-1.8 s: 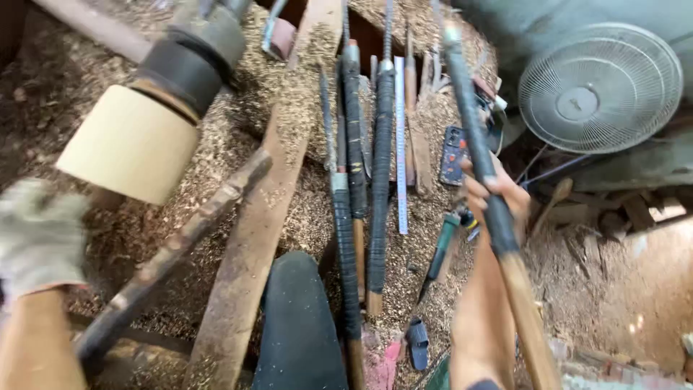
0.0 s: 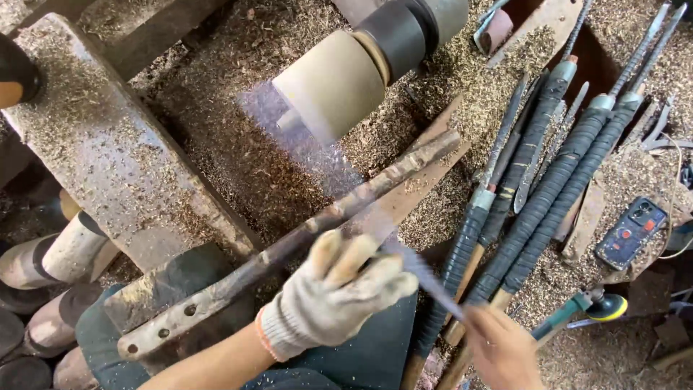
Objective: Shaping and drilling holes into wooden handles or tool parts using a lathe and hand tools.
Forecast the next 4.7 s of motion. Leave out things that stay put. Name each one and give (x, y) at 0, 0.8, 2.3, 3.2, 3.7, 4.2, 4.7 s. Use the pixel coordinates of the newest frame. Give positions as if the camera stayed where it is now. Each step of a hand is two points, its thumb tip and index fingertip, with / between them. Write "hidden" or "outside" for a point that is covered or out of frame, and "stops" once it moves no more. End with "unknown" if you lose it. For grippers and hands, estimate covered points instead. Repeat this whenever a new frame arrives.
metal ruler: (417, 271) (287, 183) (280, 177) (644, 195) (615, 183) stops
tool rest bar with three holes: (292, 241) (292, 241) (292, 241) (292, 241) (292, 241) (292, 241) (300, 218)
left hand: (376, 276)/(385, 257) (313, 164)/(305, 161) (310, 165)/(306, 166) (280, 103)/(295, 111) (337, 171)/(313, 136) (350, 176)/(321, 137) (278, 257)/(293, 217)
right hand: (475, 323)/(474, 312) (385, 103)/(395, 88) (394, 102)/(398, 87) (597, 305)/(601, 297) (565, 291)/(583, 286) (449, 304)/(475, 290) (456, 315)/(493, 311)

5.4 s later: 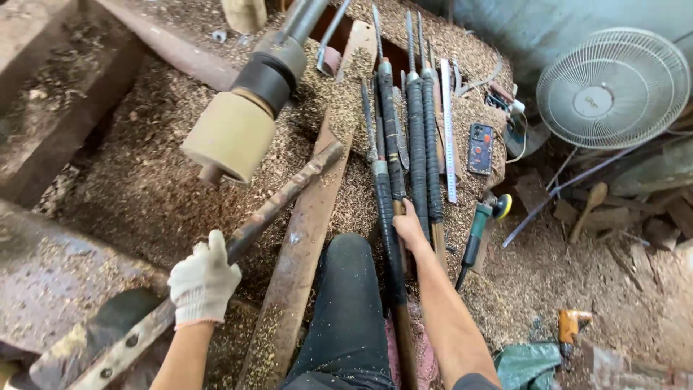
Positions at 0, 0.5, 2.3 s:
tool rest bar with three holes: (225, 253) (214, 265) (262, 194)
turning gouge with black-wrapped handle and orange end: (390, 128) (407, 132) (321, 183)
left hand: (231, 261)/(214, 243) (227, 261)/(217, 247) outside
right hand: (396, 218)/(404, 198) (419, 180)/(424, 173) (331, 205)/(320, 222)

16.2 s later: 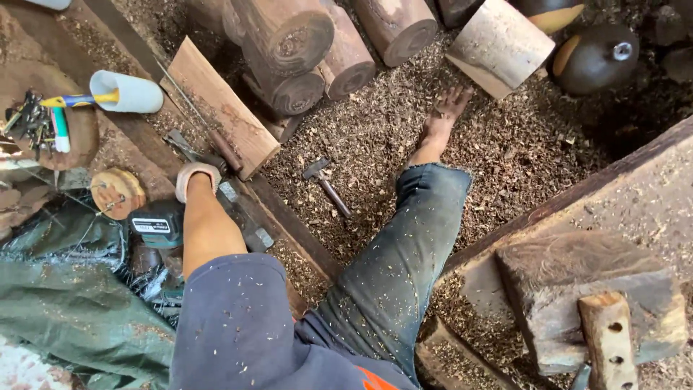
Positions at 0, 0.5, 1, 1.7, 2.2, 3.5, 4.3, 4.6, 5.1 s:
flat metal file: hidden (178, 137) (303, 191) (624, 331) (585, 332) (623, 367) (612, 333) (561, 279) (592, 333)
left hand: (211, 186)/(211, 187) (191, 159)/(185, 165) (398, 162)/(401, 152) (571, 334)/(576, 310) (533, 346)/(540, 319) (590, 346)/(582, 330) (545, 360)/(562, 348) (510, 310)/(521, 289) (566, 332)/(565, 310)

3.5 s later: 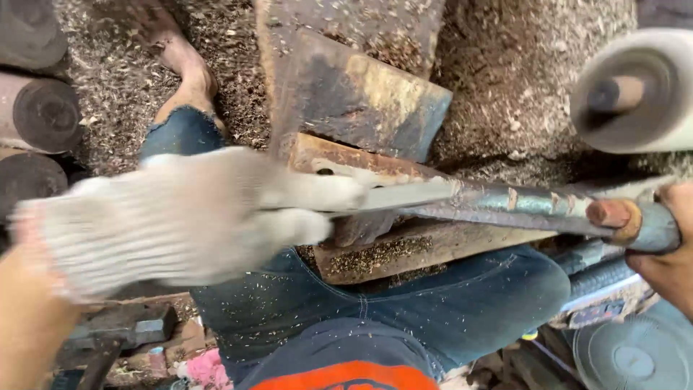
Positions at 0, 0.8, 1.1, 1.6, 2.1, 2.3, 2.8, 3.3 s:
turning gouge with black-wrapped handle and orange end: (644, 225) (462, 300) (465, 302) (429, 315) (429, 311) (429, 307) (426, 300) (426, 298)
flat metal file: (379, 198) (357, 164) (275, 158) (310, 208) (385, 162) (328, 201) (333, 173) (339, 193)
left hand: (302, 237)/(327, 195) (323, 262)/(322, 237) (246, 255)/(260, 206) (249, 262)/(274, 208) (310, 228)/(326, 182) (282, 271)/(292, 220) (354, 253)/(359, 215) (355, 256)/(367, 250)
right hand: (626, 254)/(649, 225) (445, 295)/(468, 284) (438, 304)/(478, 278) (413, 315)/(424, 306) (414, 314)/(426, 306) (414, 312)/(425, 299) (414, 305)/(425, 295) (416, 302)/(424, 289)

